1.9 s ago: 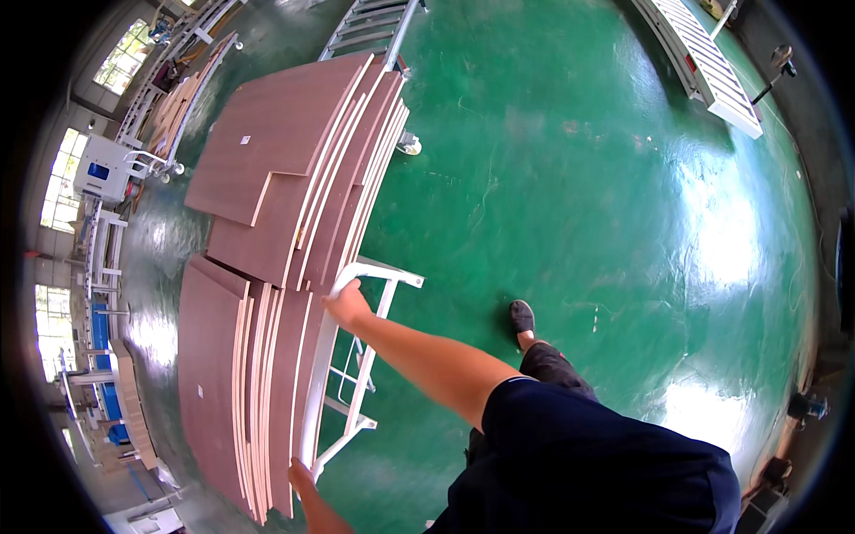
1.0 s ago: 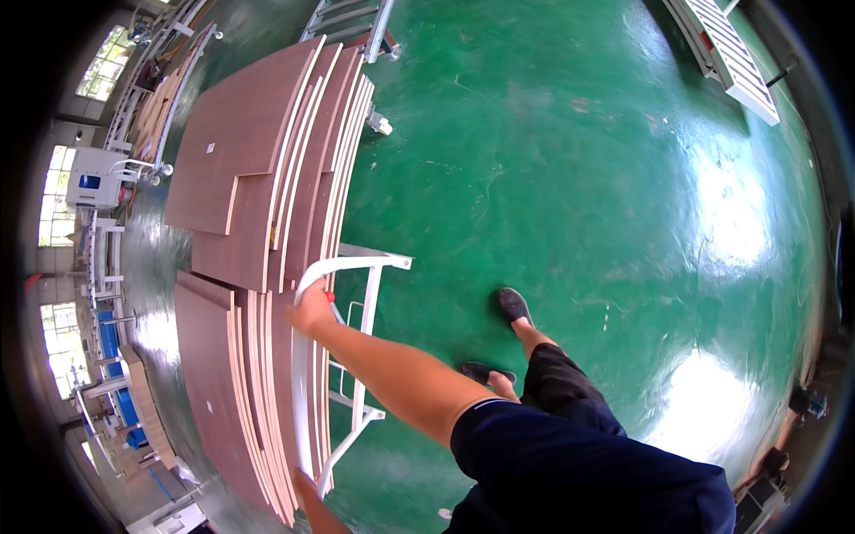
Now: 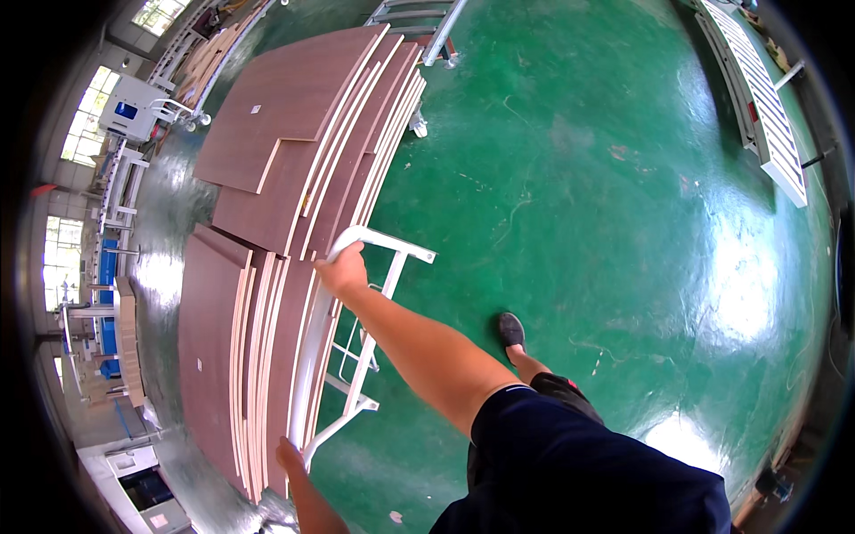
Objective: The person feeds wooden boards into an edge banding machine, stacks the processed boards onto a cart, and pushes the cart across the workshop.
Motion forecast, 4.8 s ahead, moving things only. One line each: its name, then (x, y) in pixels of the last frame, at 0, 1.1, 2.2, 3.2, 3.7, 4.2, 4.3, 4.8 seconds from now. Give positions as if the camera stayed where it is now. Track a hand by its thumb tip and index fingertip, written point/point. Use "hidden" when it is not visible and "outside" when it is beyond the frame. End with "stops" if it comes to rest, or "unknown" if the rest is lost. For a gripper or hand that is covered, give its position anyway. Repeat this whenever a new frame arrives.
white roller cart with handle: (341, 334) (354, 334) (339, 332) (350, 350) (357, 369) (350, 358) (349, 358) (342, 362)
stack of long brown boards: (234, 360) (235, 372) (229, 372) (240, 369) (283, 370) stops
stack of brown boards with notched top panel: (301, 140) (291, 128) (286, 133) (249, 159) (252, 190) stops
cart lever with red knob: (344, 281) (344, 281) (344, 281) (344, 281) (344, 281) (390, 265) (394, 266) (324, 296)
left hand: (282, 438)/(296, 447) (296, 453)/(306, 460) (287, 445)/(301, 452) (304, 442)/(312, 445) (298, 444)/(314, 450) (307, 463)/(312, 469) stops
right hand: (317, 263)/(352, 250) (332, 254)/(362, 248) (312, 260)/(353, 242) (367, 222)/(384, 202) (326, 267)/(326, 250) (395, 272)/(398, 265) (401, 269)/(404, 264) (336, 302)/(342, 292)

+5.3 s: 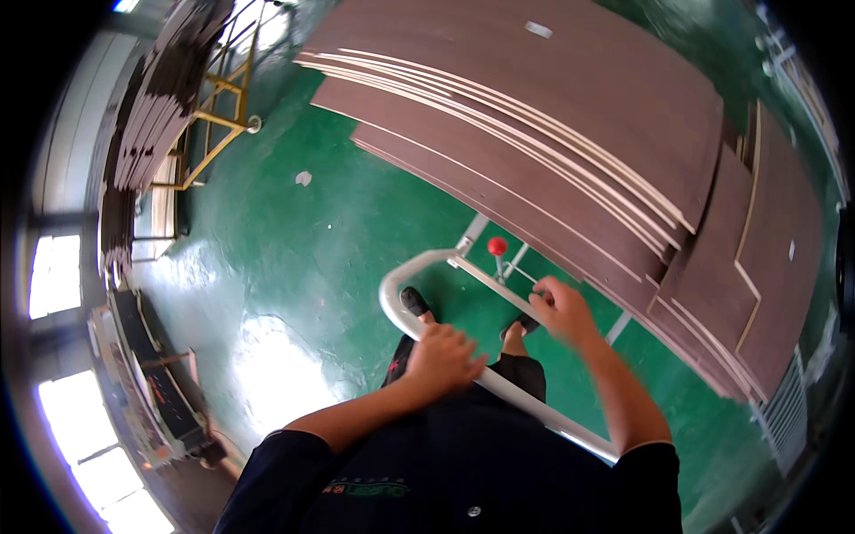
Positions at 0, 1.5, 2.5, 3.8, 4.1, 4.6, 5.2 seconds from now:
white roller cart with handle: (501, 294) (502, 253) stops
stack of long brown boards: (521, 120) (521, 120) (521, 120) (477, 33) (494, 43) (531, 60) (586, 118)
stack of brown boards with notched top panel: (755, 260) (755, 260) (755, 260) (711, 41) (716, 33) (717, 26) (725, 47)
left hand: (482, 359)/(465, 354) (243, 196)/(247, 200) (346, 7)/(349, 14) (368, 15)/(372, 23) (379, 18)/(383, 25) (408, 17)/(406, 31) (465, 15)/(462, 33)
right hand: (532, 300)/(538, 294) (300, 68)/(307, 62) (329, 83)/(329, 88) (328, 74)/(334, 75) (338, 73)/(345, 74) (365, 71)/(370, 76) (421, 70)/(420, 77)

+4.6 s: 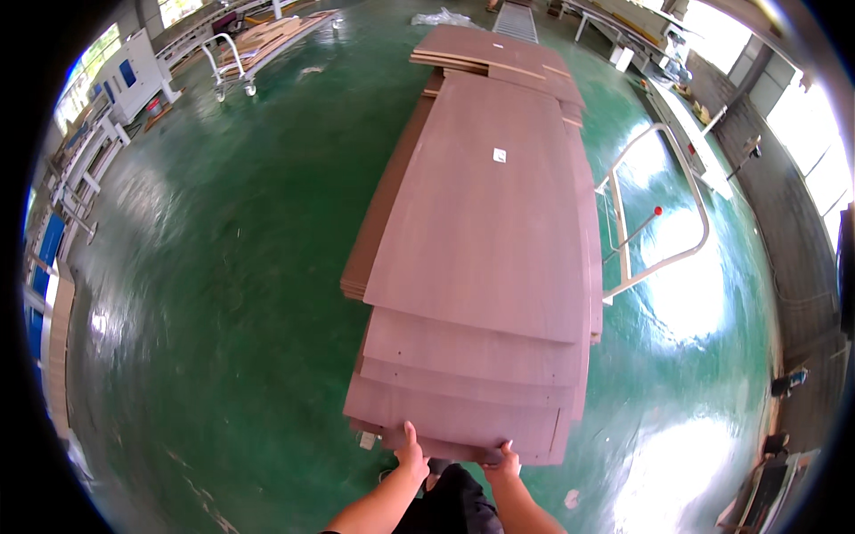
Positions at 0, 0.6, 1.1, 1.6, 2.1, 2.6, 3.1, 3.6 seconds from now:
stack of long brown boards: (474, 247) (499, 207) (487, 211) (477, 82) stops
stack of brown boards with notched top panel: (497, 56) (530, 61) (509, 31) (501, 21) stops
left hand: (408, 424)/(406, 434) (418, 331)/(418, 348) (449, 260)/(445, 272) outside outside (243, 433)/(247, 437) (243, 326)/(248, 333) (282, 263)/(281, 264)
right hand: (510, 440)/(502, 440) (518, 356)/(509, 365) (539, 262)/(531, 270) (524, 255)/(520, 266) (484, 463)/(485, 469) (376, 419)/(382, 425) (425, 240)/(424, 245) (446, 162)/(448, 168)

